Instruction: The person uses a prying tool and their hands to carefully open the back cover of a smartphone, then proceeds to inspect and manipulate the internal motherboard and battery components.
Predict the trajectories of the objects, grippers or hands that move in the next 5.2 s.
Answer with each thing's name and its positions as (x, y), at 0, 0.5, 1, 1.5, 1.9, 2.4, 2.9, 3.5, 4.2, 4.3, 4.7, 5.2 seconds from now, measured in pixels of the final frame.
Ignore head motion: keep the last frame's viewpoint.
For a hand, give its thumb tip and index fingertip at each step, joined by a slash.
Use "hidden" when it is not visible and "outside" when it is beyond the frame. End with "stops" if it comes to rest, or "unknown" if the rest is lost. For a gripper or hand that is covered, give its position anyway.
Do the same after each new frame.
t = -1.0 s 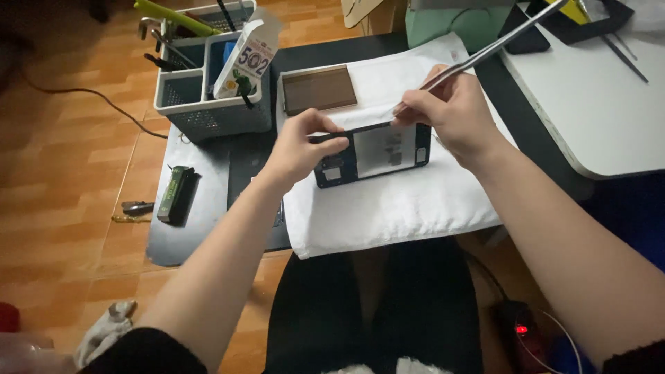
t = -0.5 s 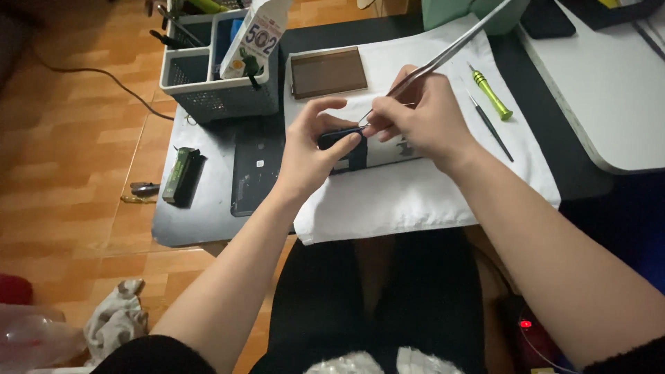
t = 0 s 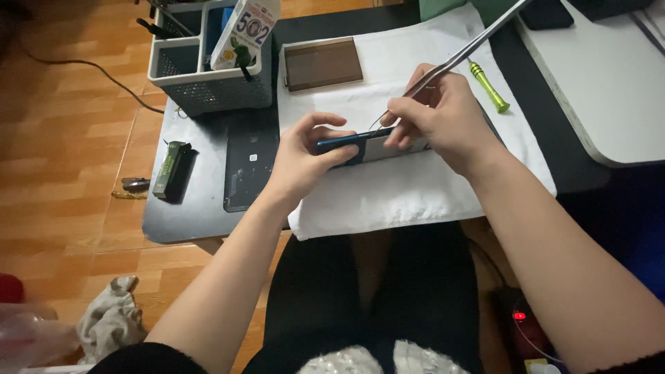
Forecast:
blue smartphone with back cover off: (374, 144) (381, 143) (377, 129) (377, 118) (368, 124) (380, 120) (381, 123) (382, 121) (379, 122) stops
long metal tweezers: (453, 61) (560, 48) (567, 99) (541, 93) stops
left hand: (356, 151)/(346, 125) (356, 159)/(346, 156) (352, 123)/(332, 114) (340, 118)/(333, 125) (343, 123)/(336, 133) stops
right hand: (387, 104)/(410, 105) (441, 82)/(464, 87) (543, 110)/(536, 108) (504, 95)/(497, 86) (363, 135)/(367, 129) (371, 138)/(378, 136) (419, 116)/(408, 136) (422, 114)/(409, 139) (429, 104)/(420, 131) (428, 100)/(419, 127) (434, 112)/(423, 136) (417, 100)/(406, 128)

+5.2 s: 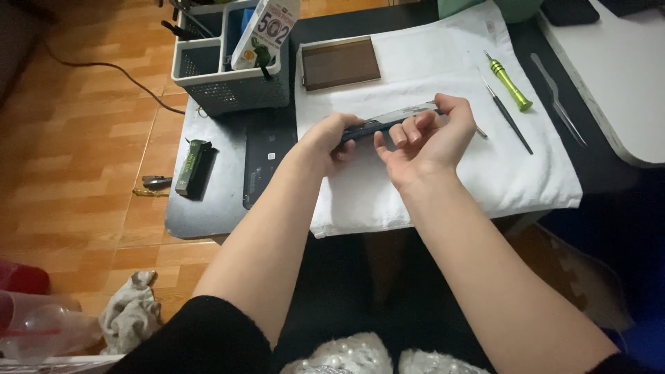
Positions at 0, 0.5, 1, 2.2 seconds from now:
right hand: (439, 97)/(427, 125) (435, 103)/(420, 133) (431, 100)/(422, 130) (372, 134)/(364, 145)

